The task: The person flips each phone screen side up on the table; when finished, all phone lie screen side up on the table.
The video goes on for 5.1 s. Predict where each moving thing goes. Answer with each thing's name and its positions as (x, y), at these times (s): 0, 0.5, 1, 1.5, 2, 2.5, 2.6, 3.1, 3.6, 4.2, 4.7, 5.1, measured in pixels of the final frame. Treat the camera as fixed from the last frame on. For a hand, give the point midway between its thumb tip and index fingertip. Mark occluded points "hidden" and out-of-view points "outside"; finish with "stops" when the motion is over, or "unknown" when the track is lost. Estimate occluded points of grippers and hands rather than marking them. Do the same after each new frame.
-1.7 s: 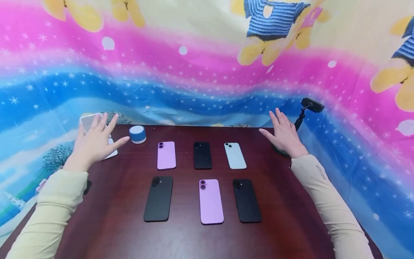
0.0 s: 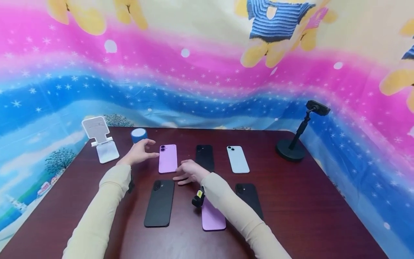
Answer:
left hand: (154, 148) (159, 152) (160, 149) (162, 145) (158, 140) (155, 136) (154, 138) (163, 143) (161, 143) (165, 140) (158, 150) (157, 149)
right hand: (176, 166) (174, 167) (174, 168) (171, 167) (167, 163) (164, 167) (164, 168) (162, 168) (166, 165) (165, 152) (171, 152) (172, 153)

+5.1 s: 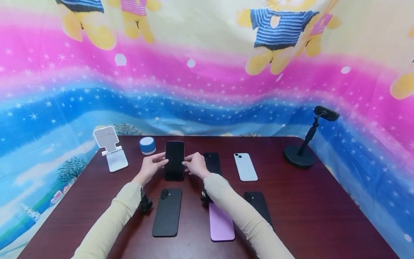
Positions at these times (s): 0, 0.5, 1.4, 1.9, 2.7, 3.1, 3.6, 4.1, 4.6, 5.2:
left hand: (164, 156) (166, 157) (165, 162) (163, 165) (163, 166) (163, 166) (163, 166) (160, 167) (159, 180) (163, 192)
right hand: (179, 160) (179, 163) (181, 166) (179, 166) (179, 165) (179, 164) (179, 165) (181, 166) (180, 178) (177, 213)

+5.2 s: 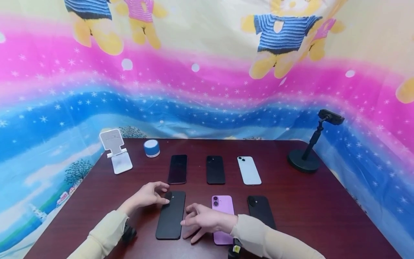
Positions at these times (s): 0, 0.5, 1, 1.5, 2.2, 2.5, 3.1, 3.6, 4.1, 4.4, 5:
right hand: (180, 216) (178, 226) (177, 228) (174, 225) (165, 225) (166, 226) (168, 216) (168, 204) (173, 202) (175, 207) (178, 207)

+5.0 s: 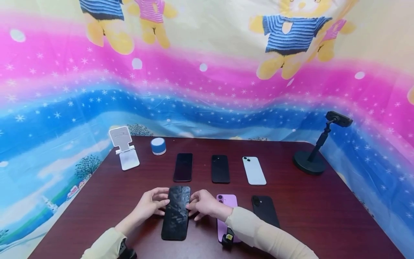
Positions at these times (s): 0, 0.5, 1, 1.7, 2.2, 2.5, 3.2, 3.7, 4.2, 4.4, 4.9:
left hand: (167, 194) (167, 197) (167, 199) (166, 200) (165, 200) (166, 200) (166, 200) (171, 193) (209, 192) (216, 195) (218, 197)
right hand: (184, 204) (182, 208) (184, 205) (182, 207) (183, 206) (184, 205) (185, 205) (196, 202) (231, 207) (238, 215) (238, 229)

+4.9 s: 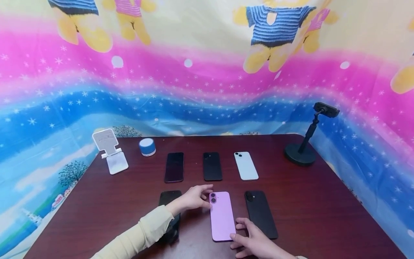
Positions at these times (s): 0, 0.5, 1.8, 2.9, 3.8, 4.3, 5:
pink smartphone: (222, 216) (221, 217) (215, 215) (213, 217) (211, 217) (209, 213) (207, 214)
left hand: (210, 196) (207, 195) (207, 193) (210, 194) (204, 194) (197, 191) (194, 197)
right hand: (230, 227) (228, 228) (213, 231) (208, 213) (211, 211) (213, 205) (212, 206)

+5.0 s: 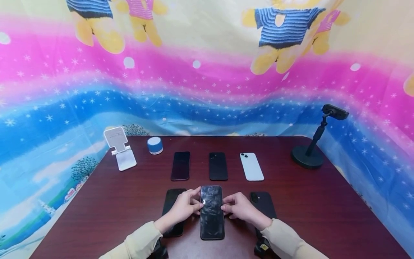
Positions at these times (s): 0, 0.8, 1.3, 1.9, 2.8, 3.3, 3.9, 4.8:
left hand: (200, 195) (201, 203) (200, 203) (200, 203) (200, 202) (216, 201) (239, 197) (246, 193)
right hand: (217, 205) (218, 202) (218, 202) (217, 202) (218, 203) (234, 204) (273, 222) (267, 223)

